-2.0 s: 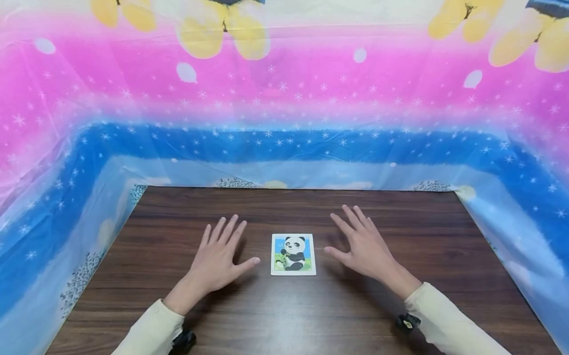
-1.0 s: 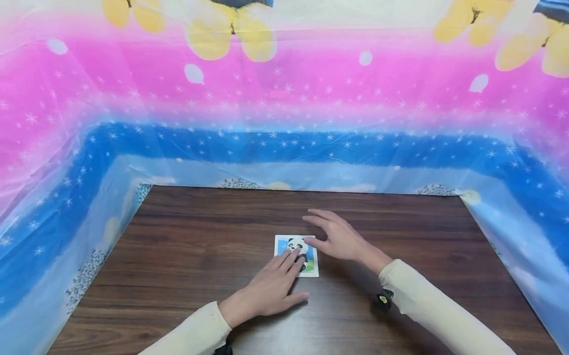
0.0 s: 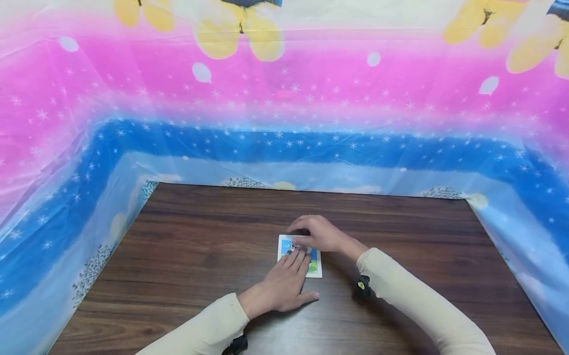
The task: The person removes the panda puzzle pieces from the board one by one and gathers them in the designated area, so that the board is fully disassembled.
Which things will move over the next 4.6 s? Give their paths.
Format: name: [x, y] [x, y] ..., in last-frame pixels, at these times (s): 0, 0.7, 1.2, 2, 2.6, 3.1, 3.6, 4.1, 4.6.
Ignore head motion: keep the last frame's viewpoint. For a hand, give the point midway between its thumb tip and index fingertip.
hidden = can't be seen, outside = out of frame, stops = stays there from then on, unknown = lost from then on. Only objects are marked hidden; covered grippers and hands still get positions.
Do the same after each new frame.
blue sky corner puzzle piece: [287, 245] [287, 245] [287, 245] [287, 245] [287, 243] [287, 244] [287, 243] [286, 240] [310, 230]
right hand: [284, 233] [281, 236] [283, 236] [279, 239] [279, 240] [280, 236] [280, 237] [279, 232] [305, 222]

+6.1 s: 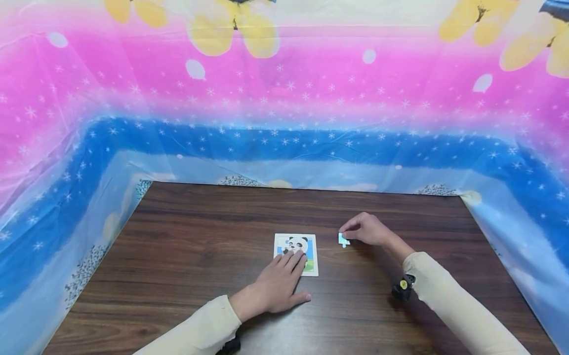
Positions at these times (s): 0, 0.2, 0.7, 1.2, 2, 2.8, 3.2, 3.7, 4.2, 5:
white panda face puzzle piece: [295, 243] [295, 243] [295, 243] [295, 243] [295, 243] [294, 243] [293, 241] [306, 228] [334, 230] [364, 237]
right hand: [333, 231] [333, 232] [332, 229] [316, 226] [287, 230] [282, 237] [282, 237] [297, 222] [324, 222] [353, 229]

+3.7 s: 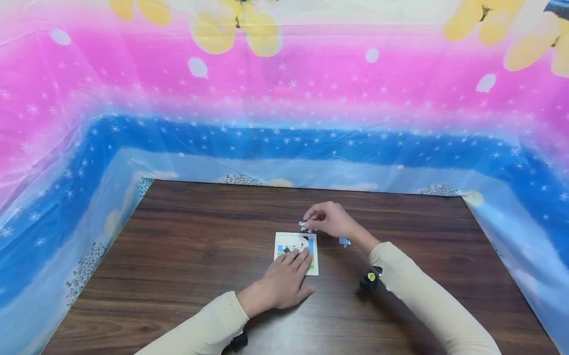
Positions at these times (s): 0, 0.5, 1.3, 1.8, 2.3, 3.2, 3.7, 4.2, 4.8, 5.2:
white panda face puzzle piece: [307, 227] [335, 229] [365, 236] stops
right hand: [298, 221] [325, 221] [354, 228] [353, 233] [354, 227] [313, 228] [298, 233] [295, 238] stops

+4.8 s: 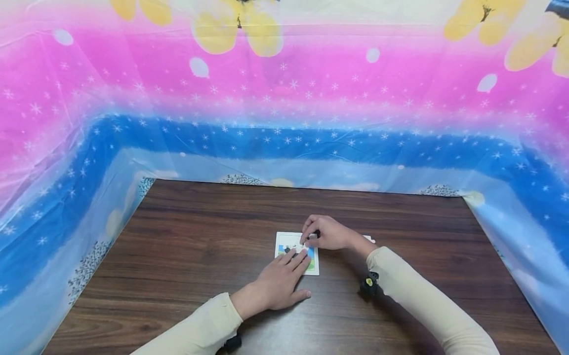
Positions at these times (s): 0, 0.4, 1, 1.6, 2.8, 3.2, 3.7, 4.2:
panda ear and sky puzzle piece: [309, 242] [309, 241] [313, 238] [349, 230] [384, 241] stops
right hand: [297, 240] [297, 239] [305, 230] [338, 222] [370, 230] [370, 231] [355, 227] [320, 227]

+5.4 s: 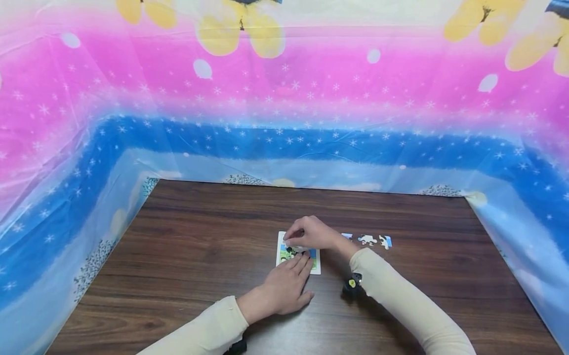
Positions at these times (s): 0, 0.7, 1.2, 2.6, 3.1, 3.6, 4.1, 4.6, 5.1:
blue and green bamboo puzzle piece: [286, 251] [287, 251] [288, 250] [347, 249] [351, 256] stops
right hand: [280, 238] [278, 242] [278, 241] [336, 240] [338, 248] [337, 246] [328, 241] [324, 239] [316, 238]

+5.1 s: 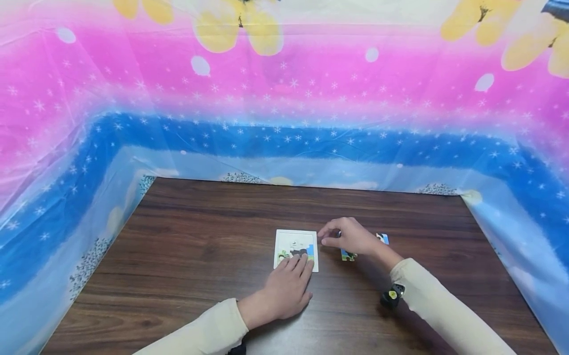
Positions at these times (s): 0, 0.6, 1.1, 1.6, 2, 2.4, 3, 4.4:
black and white panda body puzzle piece: [297, 251] [297, 251] [297, 251] [298, 251] [298, 250] [301, 245] [345, 245] [366, 255]
right hand: [313, 236] [296, 237] [290, 237] [289, 241] [288, 240] [295, 231] [334, 230] [356, 242]

